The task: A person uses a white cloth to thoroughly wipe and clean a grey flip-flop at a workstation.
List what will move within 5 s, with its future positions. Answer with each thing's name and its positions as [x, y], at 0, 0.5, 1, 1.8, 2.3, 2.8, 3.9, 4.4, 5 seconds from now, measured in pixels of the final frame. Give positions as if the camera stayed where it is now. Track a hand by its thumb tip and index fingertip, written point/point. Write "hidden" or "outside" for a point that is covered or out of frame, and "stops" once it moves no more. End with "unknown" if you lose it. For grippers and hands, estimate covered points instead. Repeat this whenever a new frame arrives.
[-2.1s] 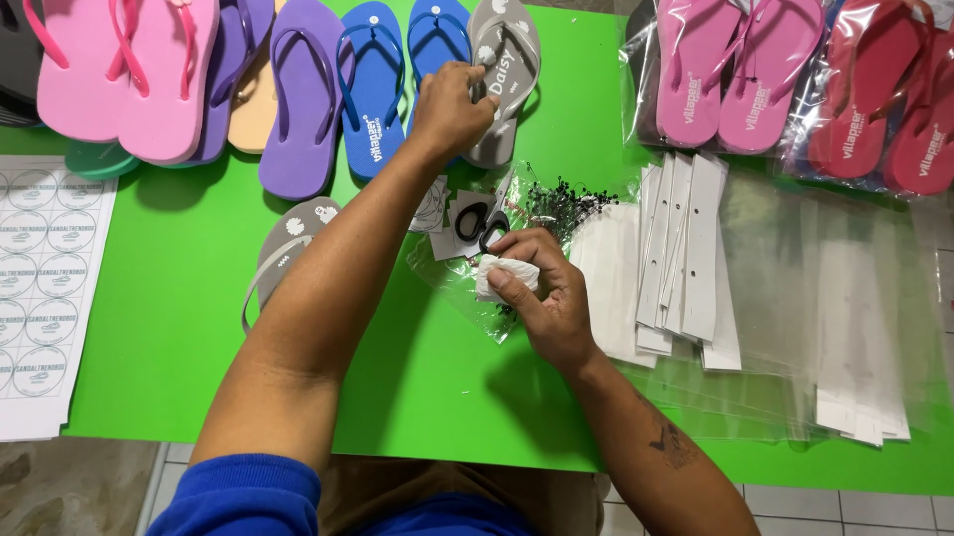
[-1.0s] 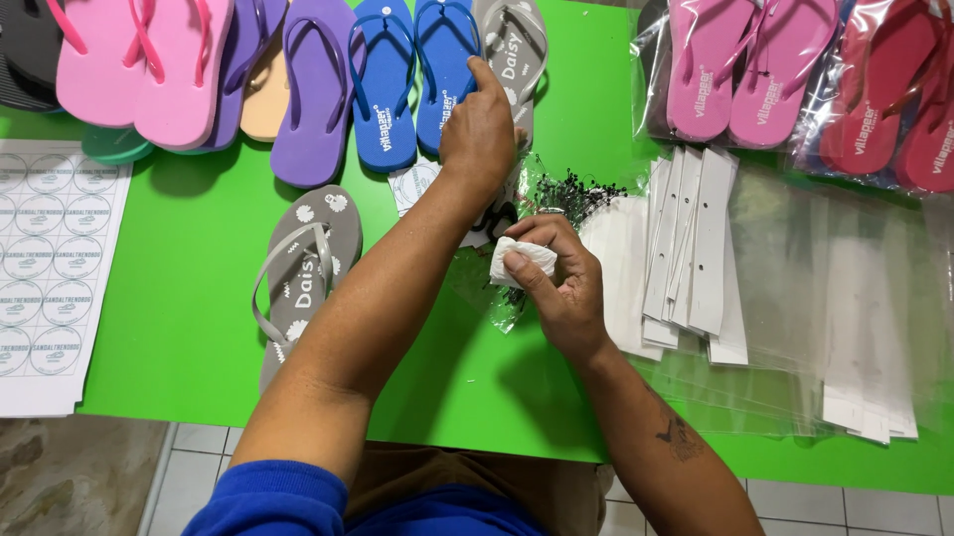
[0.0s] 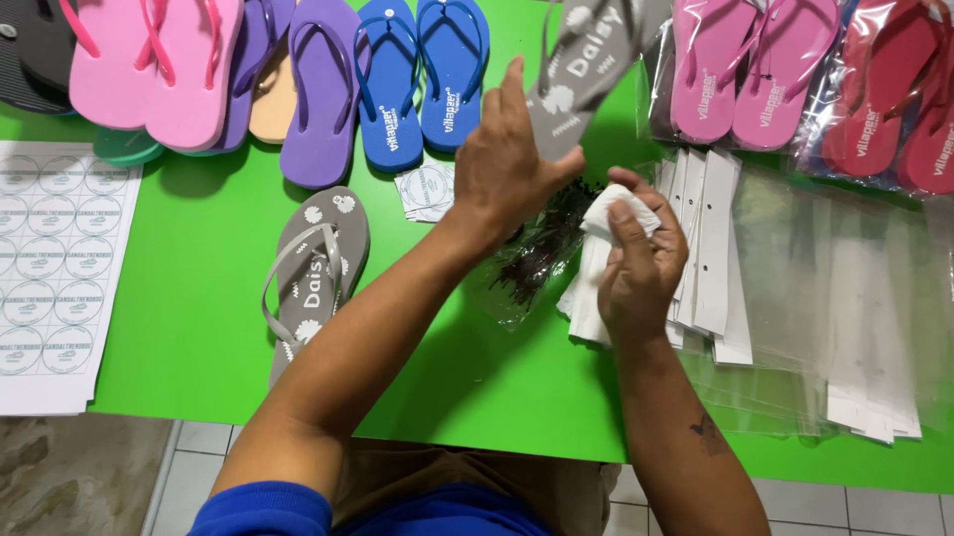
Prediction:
grey Daisy flip-flop: [590, 54] [563, 167] [529, 186] [526, 189] [482, 213] [459, 227] [443, 243] [475, 258] [468, 257]
grey Daisy flip-flop: [316, 286] [330, 295] [291, 288] [354, 256] [327, 240] stops
white cloth: [620, 214] [595, 223] [569, 232] [568, 234] [532, 258] [513, 296] [530, 258] [568, 233] [524, 290]
left hand: [577, 144]/[514, 58] [497, 200]/[477, 156] [464, 225]/[438, 162] [378, 230]/[339, 223] [443, 152]/[452, 129] [455, 184]/[447, 173] [407, 203]/[466, 183] [472, 220]/[493, 168] [472, 212]/[473, 153]
right hand: [614, 207]/[614, 201] [593, 217]/[592, 222] [566, 225]/[567, 234] [567, 228]/[566, 238] [525, 252]/[528, 260] [500, 293]/[506, 296] [522, 258]/[524, 261] [555, 235]/[565, 224] [500, 281]/[517, 266]

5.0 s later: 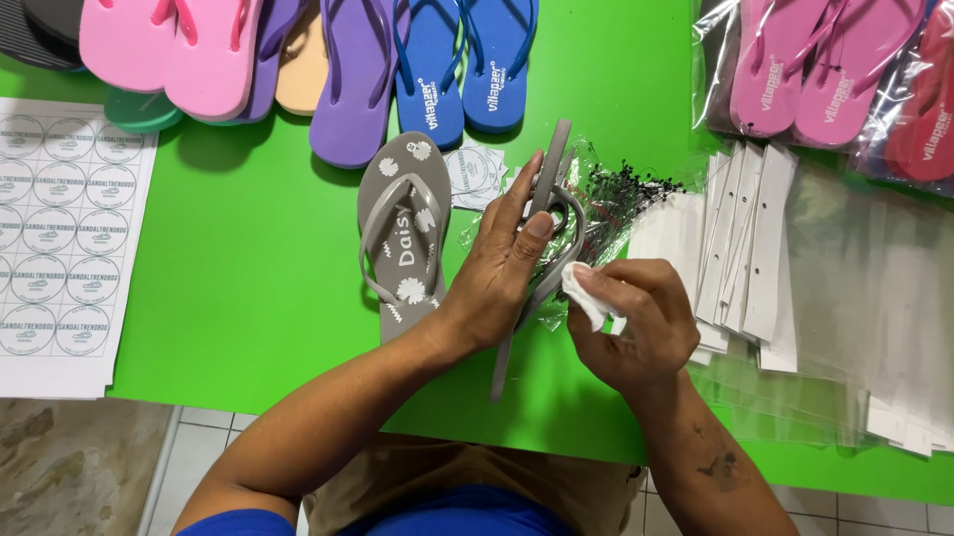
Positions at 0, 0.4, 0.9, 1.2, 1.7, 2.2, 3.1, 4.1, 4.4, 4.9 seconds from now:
grey Daisy flip-flop: [534, 261] [526, 255] [531, 254] [550, 271] [528, 262] [517, 252] [537, 286] [508, 243] [504, 235] [534, 261]
white cloth: [587, 296] [548, 313] [585, 257] [583, 249] [573, 272] [540, 290] [648, 239] [596, 251] [568, 271] [609, 254]
left hand: [548, 213]/[541, 143] [532, 201]/[521, 132] [524, 221]/[522, 149] [552, 242]/[551, 164] [511, 216]/[543, 185] [477, 208]/[507, 191] [517, 192]/[534, 162] [470, 170]/[517, 154] [457, 176]/[479, 153] [524, 209]/[544, 172]
right hand: [560, 285]/[581, 270] [535, 310]/[530, 296] [586, 259]/[589, 243] [593, 261]/[575, 235] [583, 277]/[568, 260] [537, 307]/[542, 290] [638, 235]/[637, 225] [587, 253]/[588, 235] [560, 274]/[558, 252] [589, 241]/[611, 243]

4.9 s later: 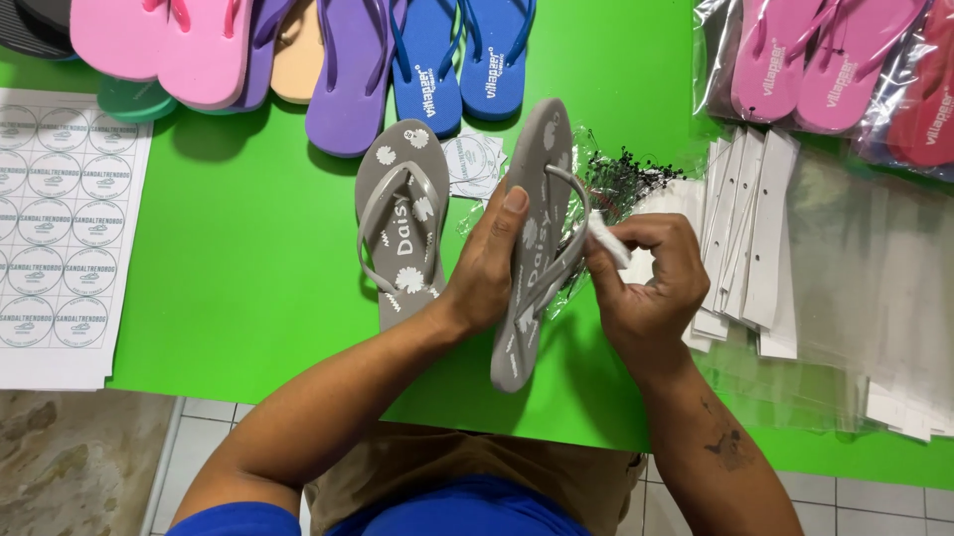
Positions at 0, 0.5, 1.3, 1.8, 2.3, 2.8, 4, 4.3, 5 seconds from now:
grey Daisy flip-flop: [534, 249] [543, 269] [522, 249] [524, 257] [526, 242] [552, 261] [558, 297] [568, 299] [563, 289]
white cloth: [610, 241] [613, 220] [573, 275] [545, 308] [629, 214] [589, 238] [614, 260] [652, 228] [660, 227]
left hand: [524, 195]/[544, 159] [527, 202]/[567, 189] [492, 158]/[534, 159] [512, 173]/[552, 175] [493, 167]/[551, 167] [554, 230]/[565, 166] [606, 310]/[605, 261] [608, 322]/[604, 274] [609, 302]/[606, 256]
right hand: [589, 228]/[611, 229] [619, 228]/[605, 209] [586, 274]/[569, 262] [564, 305]/[549, 295] [639, 219]/[633, 192] [583, 242]/[595, 225] [576, 257]/[598, 236] [620, 222]/[649, 214] [634, 211]/[663, 210]

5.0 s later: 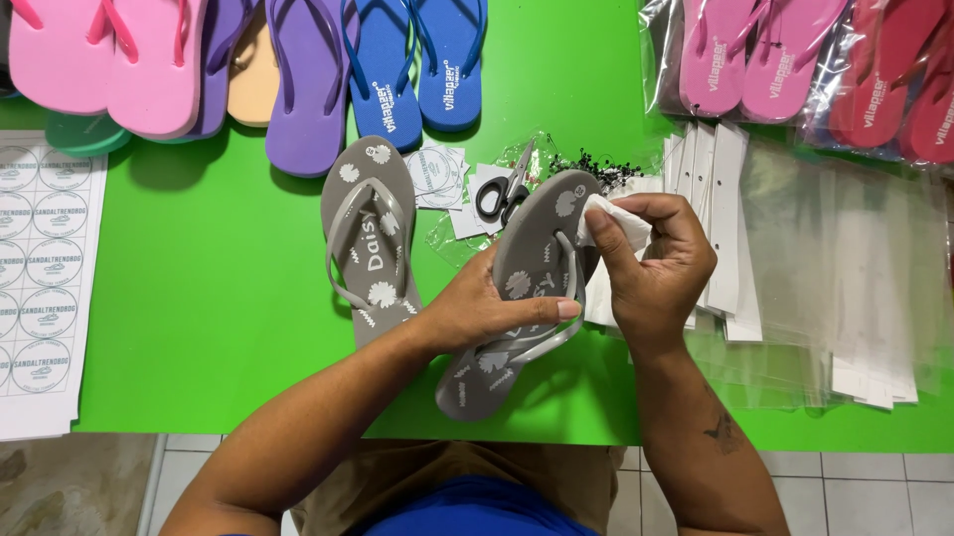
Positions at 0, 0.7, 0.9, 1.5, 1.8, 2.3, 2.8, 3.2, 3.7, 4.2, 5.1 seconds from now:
grey Daisy flip-flop: [528, 292] [521, 283] [512, 271] [502, 265] [490, 247] [504, 248] [504, 238] [508, 232] [500, 226] [492, 227] [510, 211]
white cloth: [616, 223] [609, 224] [613, 219] [541, 251] [509, 280] [518, 284] [518, 281] [508, 261] [594, 224] [541, 234] [545, 247]
left hand: [573, 300]/[567, 256] [509, 221]/[539, 205] [479, 197]/[528, 186] [469, 204]/[515, 192] [447, 187]/[491, 173] [470, 196]/[522, 205] [467, 182]/[524, 195] [479, 186]/[540, 202] [456, 164]/[533, 176] [449, 164]/[511, 170] [466, 192]/[520, 192]
right hand: [590, 211]/[618, 207] [581, 212]/[606, 209] [593, 205]/[613, 203] [535, 247]/[541, 235] [500, 286]/[498, 272] [513, 281]/[510, 276] [511, 283]/[510, 275] [515, 262]/[512, 255] [592, 228]/[593, 211] [563, 231]/[541, 219] [548, 244]/[544, 227]

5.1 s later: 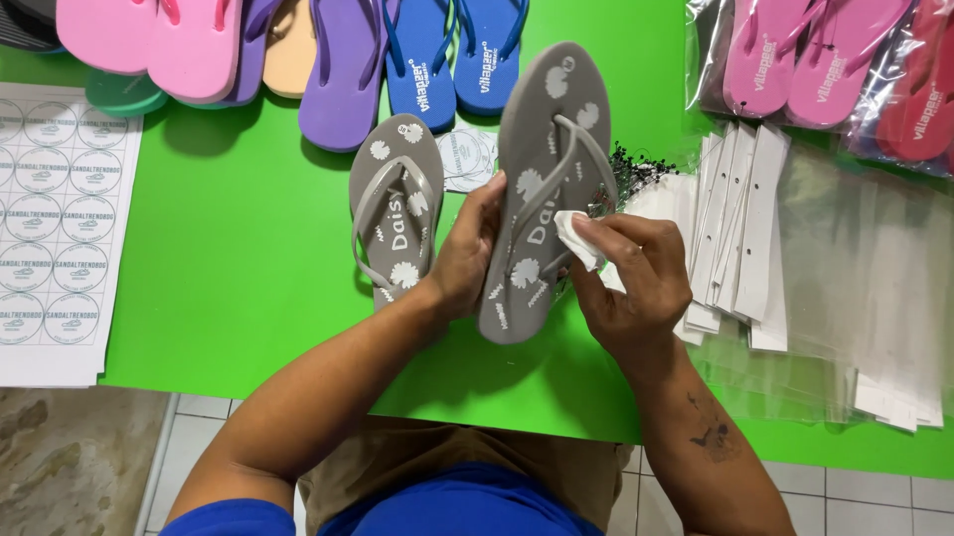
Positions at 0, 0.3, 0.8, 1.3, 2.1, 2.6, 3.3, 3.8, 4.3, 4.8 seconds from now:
grey Daisy flip-flop: [543, 199] [548, 182] [514, 160] [510, 158] [509, 158] [489, 147] [490, 150] [522, 164] [504, 148] [518, 219]
white cloth: [578, 238] [542, 257] [531, 287] [526, 272] [543, 253] [536, 298] [541, 277] [506, 290] [570, 307] [685, 226]
left hand: [499, 177]/[553, 181] [514, 169]/[564, 177] [469, 151]/[546, 157] [476, 157]/[542, 155] [465, 139]/[536, 144] [435, 128]/[517, 128] [444, 127]/[518, 126] [480, 156]/[547, 157] [466, 149]/[494, 158] [506, 167]/[506, 177]
right hand: [582, 235]/[579, 218] [548, 254]/[538, 236] [533, 293]/[521, 276] [527, 279]/[519, 255] [543, 256]/[533, 237] [531, 308]/[518, 293] [542, 279]/[531, 271] [507, 289]/[493, 280] [571, 304]/[555, 300] [685, 226]/[687, 213]

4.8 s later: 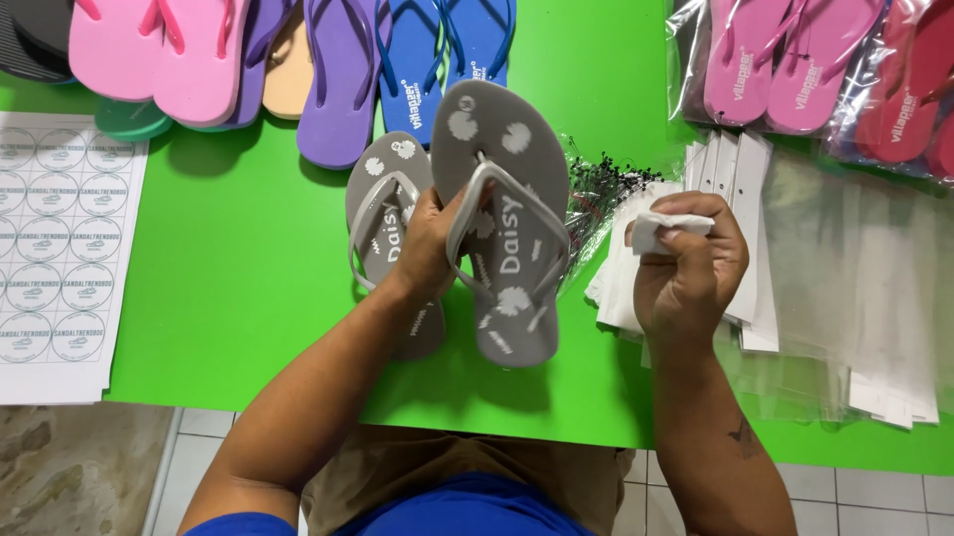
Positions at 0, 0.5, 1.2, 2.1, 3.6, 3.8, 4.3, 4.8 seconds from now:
grey Daisy flip-flop: [505, 228] [504, 338] [494, 326] [505, 282] [409, 149] [448, 136] [517, 306] [487, 343]
white cloth: [666, 231] [622, 210] [618, 217] [608, 224] [552, 278] [555, 251] [619, 235] [623, 207]
left hand: [493, 179]/[493, 189] [571, 266]/[577, 271] [554, 242]/[557, 256] [500, 178]/[512, 189] [309, 127]/[321, 125] [368, 123]/[354, 118] [438, 130]/[520, 178] [548, 277]/[552, 290]
right hand: [666, 230]/[668, 218] [618, 217]/[614, 189] [611, 225]/[599, 204] [599, 226]/[602, 207] [549, 276]/[549, 265] [563, 253]/[563, 247] [619, 233]/[628, 228] [630, 206]/[630, 192]

